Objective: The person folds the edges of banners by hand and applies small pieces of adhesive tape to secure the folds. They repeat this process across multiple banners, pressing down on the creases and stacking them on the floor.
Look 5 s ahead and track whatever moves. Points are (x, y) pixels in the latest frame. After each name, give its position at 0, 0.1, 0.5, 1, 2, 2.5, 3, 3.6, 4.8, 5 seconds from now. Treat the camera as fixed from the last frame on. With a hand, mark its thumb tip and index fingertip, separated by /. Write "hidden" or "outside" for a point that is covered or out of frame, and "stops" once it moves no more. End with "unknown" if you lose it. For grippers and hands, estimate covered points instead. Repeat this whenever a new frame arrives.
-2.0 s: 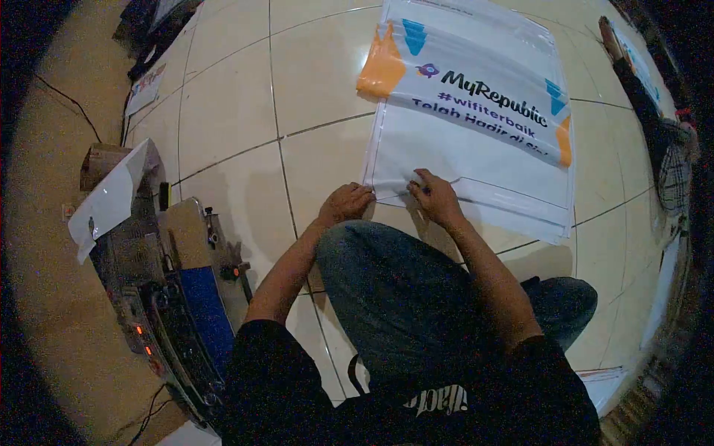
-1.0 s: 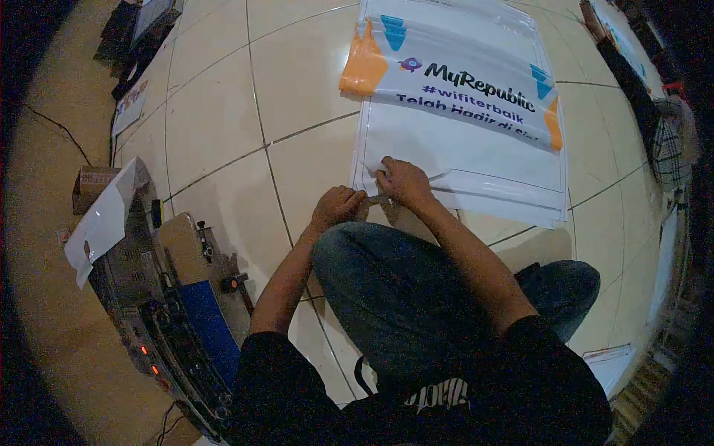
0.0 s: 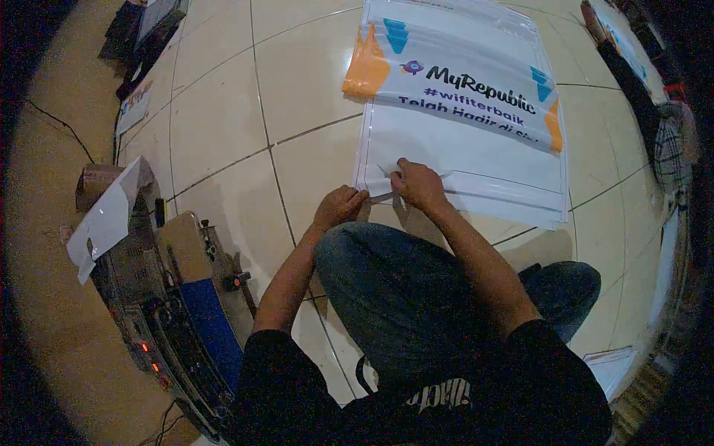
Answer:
left hand: (358, 206)/(365, 194) (358, 205)/(364, 194) (358, 206)/(364, 194) (361, 204)/(365, 191) (361, 174)/(355, 171) (363, 171)/(351, 169) (361, 170)/(352, 169) (361, 169)/(350, 169) (378, 208)/(375, 187) (373, 194)/(368, 179)
right hand: (394, 175)/(403, 171) (399, 176)/(409, 173) (422, 179)/(431, 176) (459, 183)/(470, 179) (474, 209)/(475, 192) (446, 194)/(441, 174) (419, 190)/(407, 167) (387, 189)/(372, 163) (379, 185)/(366, 161) (373, 190)/(367, 161)

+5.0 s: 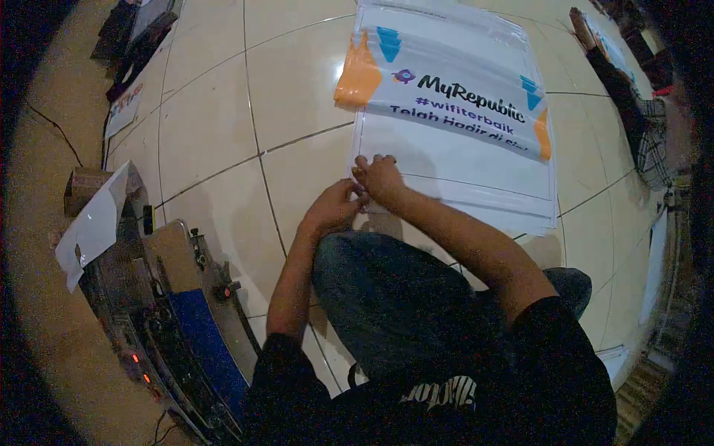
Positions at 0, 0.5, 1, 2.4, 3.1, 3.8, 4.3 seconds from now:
white MyRepublic printed banner: (454, 165) (456, 167) (458, 167) (469, 165) (476, 172) (470, 166) (468, 167)
left hand: (364, 203)/(359, 188) (379, 217)/(376, 192) (377, 193)/(361, 178) (360, 167)/(351, 176) (356, 169)/(349, 170) (360, 160)/(355, 151) (364, 166)/(354, 160)
right hand: (364, 199)/(358, 170) (369, 172)/(364, 164) (374, 160)/(374, 158) (539, 210)/(554, 207) (548, 215)/(559, 210) stops

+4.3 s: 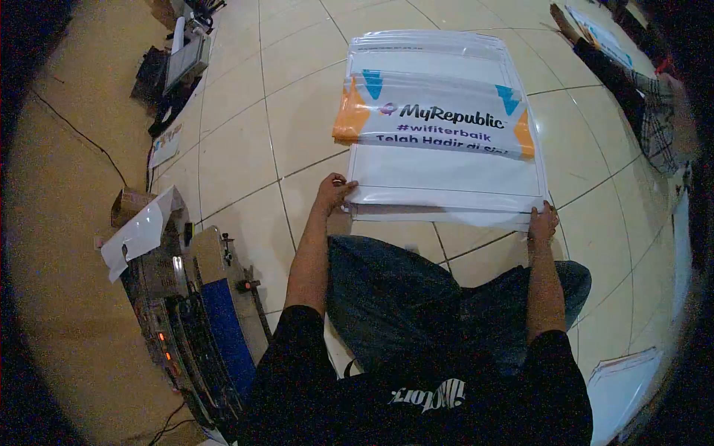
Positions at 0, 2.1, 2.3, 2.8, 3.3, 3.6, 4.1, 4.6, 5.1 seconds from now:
left hand: (354, 184)/(349, 180) (348, 189)/(343, 191) (350, 184)/(345, 190) (344, 191)/(340, 190) (347, 204)/(343, 200) (344, 209)/(342, 201) (347, 200)/(343, 199) (344, 197)/(341, 198) (343, 211)/(348, 202)
right hand: (535, 209)/(547, 206) (538, 196)/(541, 200) (533, 200)/(537, 203) (537, 202)/(540, 201) (536, 203)/(539, 200) (536, 202)/(540, 200) (537, 201)/(540, 201) (535, 202)/(539, 201) (431, 194)/(429, 183)

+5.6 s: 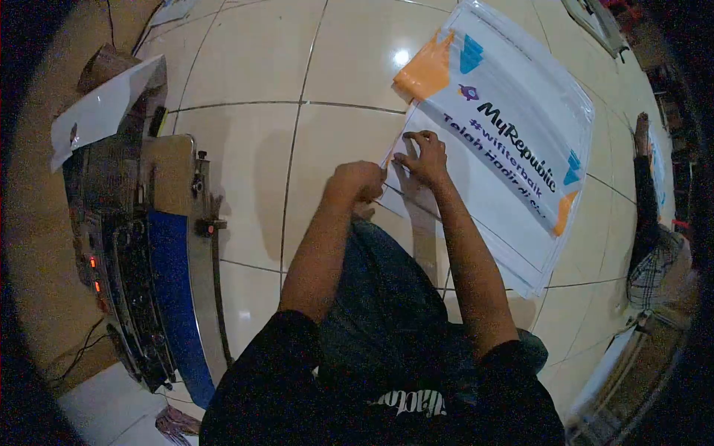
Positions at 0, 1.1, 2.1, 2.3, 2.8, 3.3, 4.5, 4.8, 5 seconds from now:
white MyRepublic printed banner: (474, 190) (476, 193) (505, 163) (509, 150) stops
white MyRepublic printed banner: hidden hidden (509, 241) (509, 241) (508, 235) (510, 251) (516, 270) (512, 260) (506, 249)
left hand: (370, 191)/(377, 177) (388, 165)/(377, 168) (413, 92)/(416, 83) (468, 107)/(456, 71) (406, 193)/(383, 167) (403, 175)/(392, 155) (429, 201)/(425, 188) (444, 216)/(444, 210) (432, 195)/(435, 190)
right hand: (394, 158)/(408, 136) (504, 250)/(527, 241) (603, 255)/(603, 244) (575, 220)/(595, 218) (530, 264)/(552, 270) (530, 284)/(541, 286) (455, 253)/(481, 218) (427, 216)/(441, 189) (438, 204)/(444, 192)

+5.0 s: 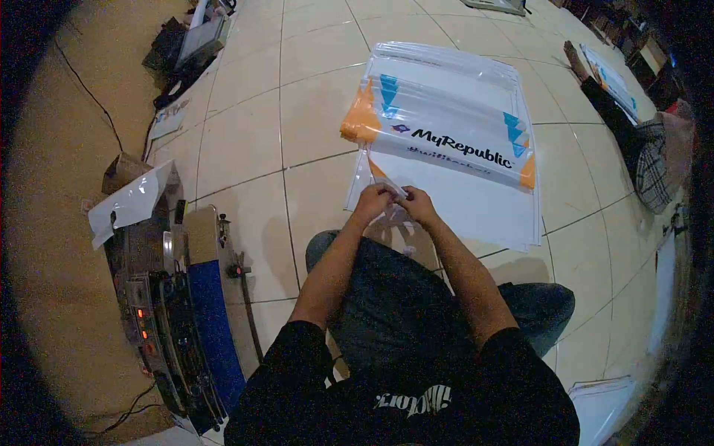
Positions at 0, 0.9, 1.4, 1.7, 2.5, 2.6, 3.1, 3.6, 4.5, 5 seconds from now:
white MyRepublic printed banner: (453, 201) (451, 198) (466, 205) (460, 201) (456, 190) (458, 188) (456, 186) (454, 185) (424, 177) (408, 180)
left hand: (389, 195)/(392, 192) (365, 188)/(363, 184) (357, 205)/(358, 203) (350, 202)/(349, 193) (361, 192)/(359, 190) (363, 189)/(357, 189) (361, 185)/(353, 186) (361, 188)/(351, 187) (356, 189)/(350, 188) (355, 191)/(349, 188)
right hand: (396, 199)/(400, 191) (435, 230)/(433, 208) (530, 236)/(530, 223) (533, 240)/(538, 225) (534, 224)/(535, 227) (534, 220)/(537, 223) (533, 218)/(538, 223) (532, 219)/(539, 223) (415, 217)/(404, 200) (415, 219)/(401, 201)

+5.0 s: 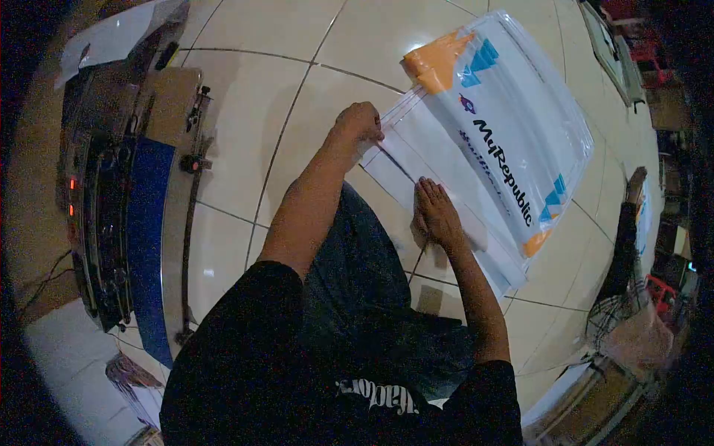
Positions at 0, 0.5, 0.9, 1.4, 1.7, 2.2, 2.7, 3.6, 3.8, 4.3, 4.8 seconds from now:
white MyRepublic printed banner: (451, 187) (452, 186) (453, 186) (461, 193) (467, 194) (470, 203) (473, 207) (472, 200) stops
left hand: (379, 141)/(373, 131) (376, 138)/(372, 128) (377, 136)/(370, 126) (379, 133)/(372, 128) (416, 128)/(403, 132) (424, 169)/(409, 134) (422, 169)/(410, 133) (422, 169)/(423, 138) (422, 168)/(422, 138) (424, 169)/(424, 140) (422, 165)/(417, 134)
right hand: (420, 211)/(420, 184) (414, 202)/(410, 171) (402, 186)/(397, 155) (390, 185)/(382, 142) (381, 173)/(386, 157) (456, 227)/(468, 212) (502, 276)/(515, 274) (435, 188)/(453, 174) (451, 208)/(468, 196) (495, 264)/(509, 256) (500, 275)/(514, 270)

